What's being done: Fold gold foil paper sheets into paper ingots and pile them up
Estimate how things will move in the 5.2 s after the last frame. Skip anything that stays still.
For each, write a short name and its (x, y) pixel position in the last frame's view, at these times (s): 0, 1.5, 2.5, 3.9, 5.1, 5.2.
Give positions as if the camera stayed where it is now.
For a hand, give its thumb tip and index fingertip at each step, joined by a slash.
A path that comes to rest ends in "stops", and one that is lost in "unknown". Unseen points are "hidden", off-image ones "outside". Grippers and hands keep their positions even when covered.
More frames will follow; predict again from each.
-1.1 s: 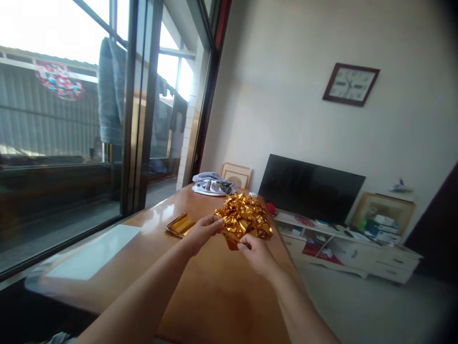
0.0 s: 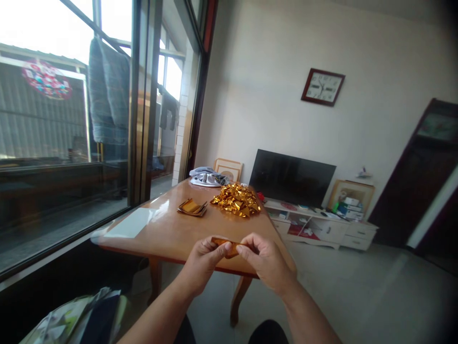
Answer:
folded gold foil paper: (229, 247) (235, 254) (235, 259) (240, 251) (242, 257) (243, 257)
left hand: (231, 248)/(235, 251) (230, 252)/(234, 255) (230, 244)/(226, 258) (244, 261)/(243, 277) (235, 238)/(237, 250) (232, 238)/(235, 247)

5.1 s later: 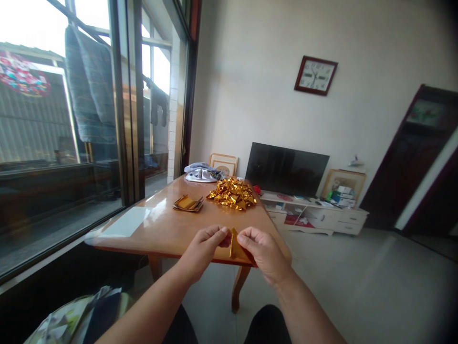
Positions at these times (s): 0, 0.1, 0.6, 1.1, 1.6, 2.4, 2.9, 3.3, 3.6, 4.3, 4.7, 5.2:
folded gold foil paper: (237, 247) (238, 248) (235, 250) (238, 255) (238, 260) (232, 252) (244, 247) (251, 253) (248, 253) (241, 249) (237, 249) (233, 247)
left hand: (230, 230)/(232, 242) (226, 230)/(230, 238) (232, 237)/(231, 241) (235, 239)/(233, 246) (236, 241)/(233, 249) (230, 232)/(227, 242) (240, 226)/(237, 234) (248, 233)/(245, 240) (242, 235)/(243, 242) (238, 239)/(239, 241) (235, 239)/(235, 241) (231, 239)/(230, 243)
right hand: (240, 236)/(240, 243) (242, 237)/(241, 242) (239, 240)/(240, 248) (240, 241)/(242, 249) (238, 245)/(240, 253) (232, 237)/(233, 245) (243, 231)/(245, 239) (251, 236)/(252, 243) (251, 240)/(251, 247) (245, 239)/(244, 246) (242, 242)/(240, 247) (238, 242)/(236, 245)

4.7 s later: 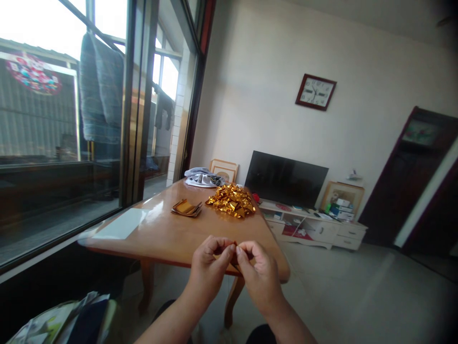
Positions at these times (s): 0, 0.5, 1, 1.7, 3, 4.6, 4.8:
folded gold foil paper: (235, 258) (230, 256) (230, 257) (229, 261) (233, 272) (229, 262) (232, 269)
left hand: (234, 248)/(233, 250) (230, 247)/(228, 251) (230, 247)/(227, 252) (232, 247)/(228, 255) (229, 246)/(228, 259) (229, 253)/(226, 261) (234, 262)/(229, 266)
right hand: (241, 251)/(238, 257) (236, 250)/(234, 254) (235, 253)/(233, 257) (234, 255)/(233, 261) (235, 254)/(235, 260) (240, 252)/(241, 261) (237, 257)/(241, 266)

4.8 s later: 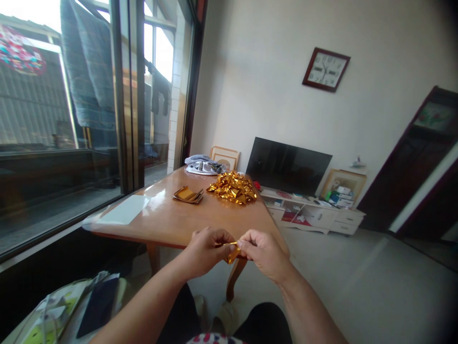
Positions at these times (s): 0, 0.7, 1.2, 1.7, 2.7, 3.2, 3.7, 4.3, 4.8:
folded gold foil paper: (233, 252) (233, 253) (233, 240) (233, 239) (236, 244) (237, 246) (235, 255) (233, 259) (231, 261)
left hand: (235, 246)/(231, 250) (238, 243)/(233, 247) (233, 233)/(229, 239) (234, 236)/(232, 240) (236, 241)/(234, 243) (238, 242)/(236, 247) (237, 243)/(235, 249) (237, 246)/(235, 250) (236, 247)/(234, 251)
right hand: (238, 241)/(242, 250) (240, 238)/(240, 247) (243, 234)/(239, 235) (241, 233)/(238, 233) (241, 234)/(241, 240) (243, 233)/(243, 239) (243, 236)/(242, 239) (242, 239)/(242, 244) (242, 242)/(239, 246)

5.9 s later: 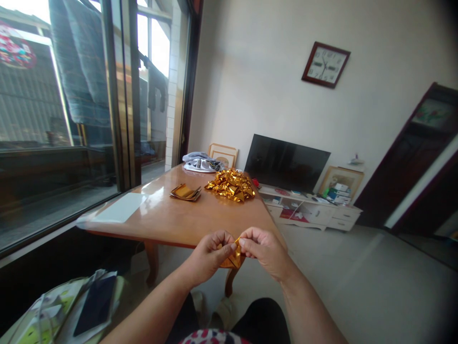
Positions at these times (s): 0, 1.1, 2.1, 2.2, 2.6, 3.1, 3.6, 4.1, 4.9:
folded gold foil paper: (235, 253) (235, 243) (236, 203) (235, 201) (230, 195) stops
left hand: (238, 246)/(235, 251) (232, 246)/(232, 243) (217, 190)/(215, 193) (223, 188)/(223, 195) (227, 196)/(227, 199) (226, 197)/(227, 197) stops
right hand: (241, 241)/(241, 246) (243, 226)/(242, 233) (244, 194)/(245, 198) (243, 193)/(243, 197) (237, 189)/(238, 193) (238, 191)/(238, 195) (239, 191)/(237, 196) (237, 193)/(236, 197) (235, 197)/(237, 197)

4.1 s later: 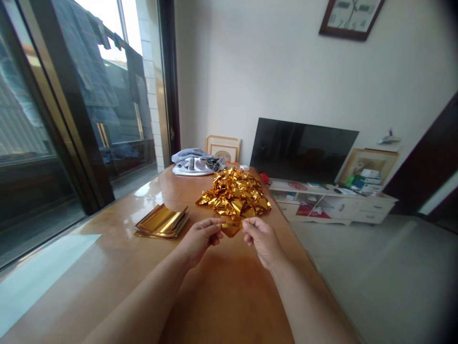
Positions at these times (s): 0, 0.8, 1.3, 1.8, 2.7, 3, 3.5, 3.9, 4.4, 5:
right hand: (245, 223)/(244, 227) (243, 228)/(245, 225) (240, 229)/(243, 227) (242, 231)/(244, 229) (236, 230)/(239, 228) (237, 228)/(238, 219) (237, 230)/(234, 221) stops

